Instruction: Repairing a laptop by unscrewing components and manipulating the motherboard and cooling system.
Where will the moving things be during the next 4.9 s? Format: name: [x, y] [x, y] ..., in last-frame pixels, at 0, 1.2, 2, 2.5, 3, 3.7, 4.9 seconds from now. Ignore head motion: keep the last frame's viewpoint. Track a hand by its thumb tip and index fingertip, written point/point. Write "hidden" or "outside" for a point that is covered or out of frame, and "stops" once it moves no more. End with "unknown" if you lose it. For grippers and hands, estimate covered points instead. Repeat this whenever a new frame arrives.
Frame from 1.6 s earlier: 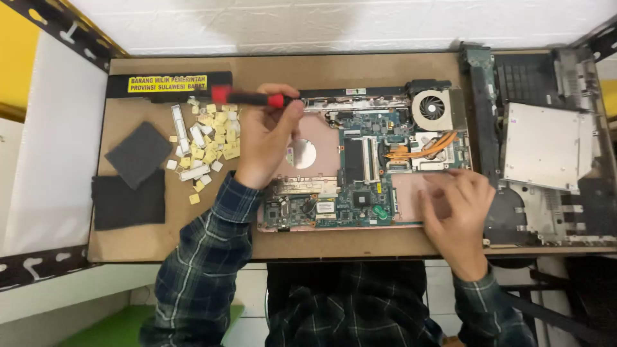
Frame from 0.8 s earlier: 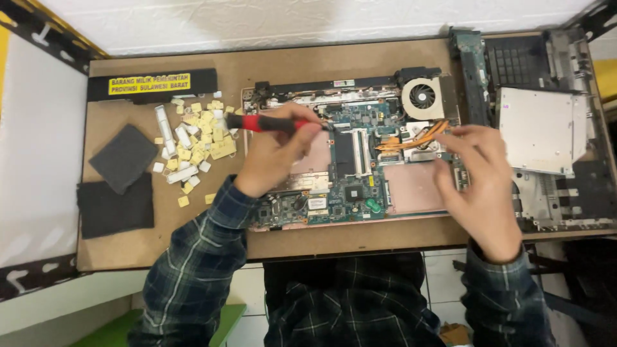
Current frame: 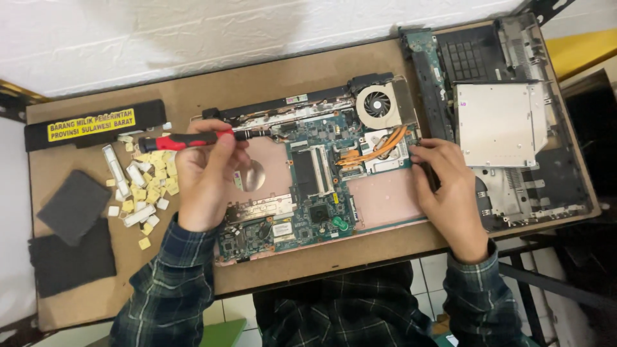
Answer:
red and black screwdriver: [198, 140] [351, 141] [351, 143] [353, 148] [359, 155] [364, 160] [404, 164]
left hand: [226, 136]/[227, 126] [367, 158]/[367, 141] [365, 160]/[365, 142] [365, 161]/[366, 145] [367, 168]/[365, 148] [373, 170]/[373, 157] [406, 183]/[404, 169]
right hand: [417, 166]/[410, 150] [409, 171]/[404, 151] [408, 171]/[406, 152] [408, 171]/[405, 152] [409, 170]/[404, 151] [408, 176]/[403, 156] [416, 170]/[403, 154]

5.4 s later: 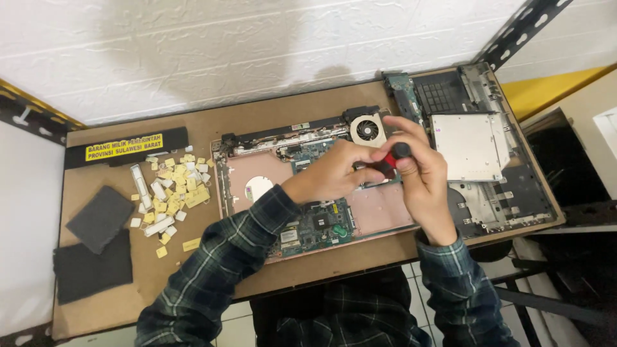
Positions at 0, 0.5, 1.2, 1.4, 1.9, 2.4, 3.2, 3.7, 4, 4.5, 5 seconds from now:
left hand: [383, 178]/[388, 172] [387, 178]/[389, 173] [389, 178]/[382, 171] [398, 179]/[380, 169] [392, 179]/[379, 169] [397, 182]/[388, 169] [384, 184]/[380, 170] [391, 181]/[383, 167] [389, 187]/[378, 180] [390, 182]/[379, 173] [397, 188]/[395, 160]
right hand: [398, 157]/[381, 152] [390, 161]/[381, 150] [386, 155]/[374, 130] [380, 166]/[390, 130] [389, 162]/[399, 125] [380, 163]/[424, 115] [379, 166]/[402, 114] [371, 171]/[396, 121] [375, 167]/[384, 124] [369, 172]/[372, 139] [374, 167]/[375, 146]

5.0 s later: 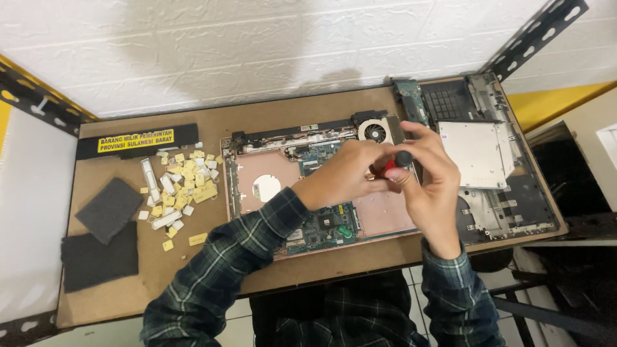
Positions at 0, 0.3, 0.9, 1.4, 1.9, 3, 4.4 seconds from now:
red and black screwdriver: [389, 166] [393, 160] [396, 161] [397, 162] [392, 160] [202, 121] [166, 251]
left hand: [406, 190]/[404, 163] [396, 180]/[399, 171] [404, 185]/[385, 169] [403, 194]/[392, 165] [401, 179]/[391, 168] [194, 107]/[207, 105] [180, 268]/[180, 261]
right hand: [384, 167]/[387, 147] [399, 155]/[392, 137] [388, 166]/[396, 136] [394, 161]/[405, 127] [377, 179]/[401, 130] [374, 188]/[373, 186] [335, 232]/[327, 224]

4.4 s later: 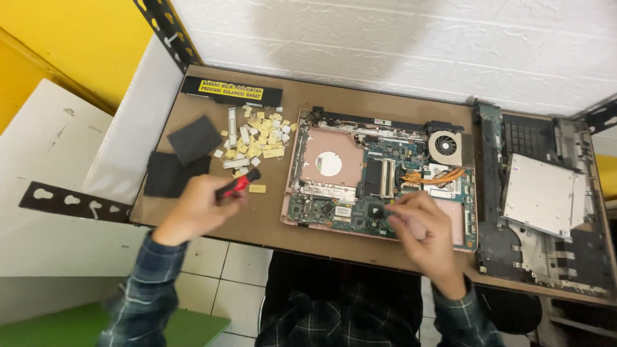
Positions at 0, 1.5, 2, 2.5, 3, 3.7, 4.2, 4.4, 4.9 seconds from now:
red and black screwdriver: [234, 186] [414, 128] [387, 110] [383, 110] [451, 133] [448, 134] [458, 144] [460, 142] [465, 146]
left hand: [241, 204]/[242, 199] [434, 144]/[435, 129] [402, 121]/[401, 109] [399, 122]/[398, 113] [458, 152]/[460, 139] [453, 153]/[455, 144] [461, 161]/[464, 147] [458, 161]/[459, 147] [464, 164]/[467, 145]
right hand: [388, 217]/[384, 207] [433, 218]/[436, 200] [430, 218]/[433, 197] [436, 215]/[458, 203] [433, 218]/[457, 201] [435, 217]/[459, 200] [435, 216]/[457, 200] [469, 198]/[476, 175] [479, 130]/[470, 130]

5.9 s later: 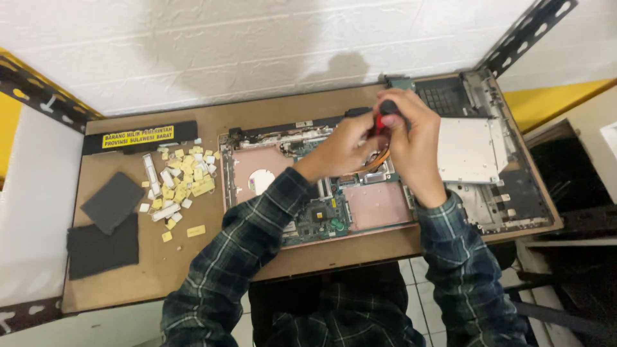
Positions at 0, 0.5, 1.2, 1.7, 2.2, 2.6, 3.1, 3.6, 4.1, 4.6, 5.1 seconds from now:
red and black screwdriver: [379, 124] [367, 119] [378, 120] [377, 118] [380, 117] [394, 124] [396, 132] [401, 139] [401, 135] [407, 140] [404, 139]
left hand: [388, 142]/[388, 133] [383, 129]/[376, 118] [379, 137]/[377, 136] [382, 134]/[384, 131] [386, 134]/[379, 128] [407, 139]/[405, 136] [402, 144]/[402, 136] [408, 154]/[401, 144] [404, 151]/[407, 145] [406, 159]/[420, 133] [406, 159]/[407, 153]
right hand: [381, 111]/[374, 112] [365, 109]/[362, 108] [382, 109]/[370, 113] [376, 111]/[374, 109] [392, 105]/[375, 108] [421, 117]/[412, 107] [440, 122]/[435, 114] [437, 123]/[430, 114] [401, 133]/[412, 125] [415, 135]/[403, 131] [407, 134]/[395, 131]

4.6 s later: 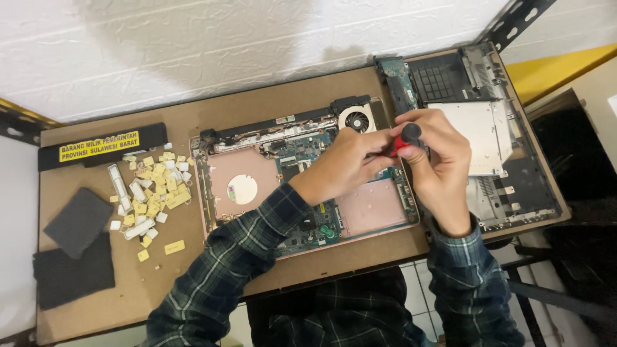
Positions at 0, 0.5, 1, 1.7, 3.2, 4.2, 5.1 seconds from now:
red and black screwdriver: [397, 145] [394, 144] [397, 137] [402, 139] [358, 96] [324, 109] [326, 109]
left hand: [398, 162]/[412, 133] [398, 163]/[399, 156] [402, 161]/[401, 140] [400, 163]/[392, 154] [370, 117]/[368, 108] [339, 124]/[337, 117] [338, 123]/[340, 117]
right hand: [406, 147]/[392, 136] [396, 145]/[383, 136] [392, 139]/[388, 130] [398, 140]/[392, 133] [376, 169]/[377, 161] [409, 207]/[409, 176] [364, 201]/[360, 183]

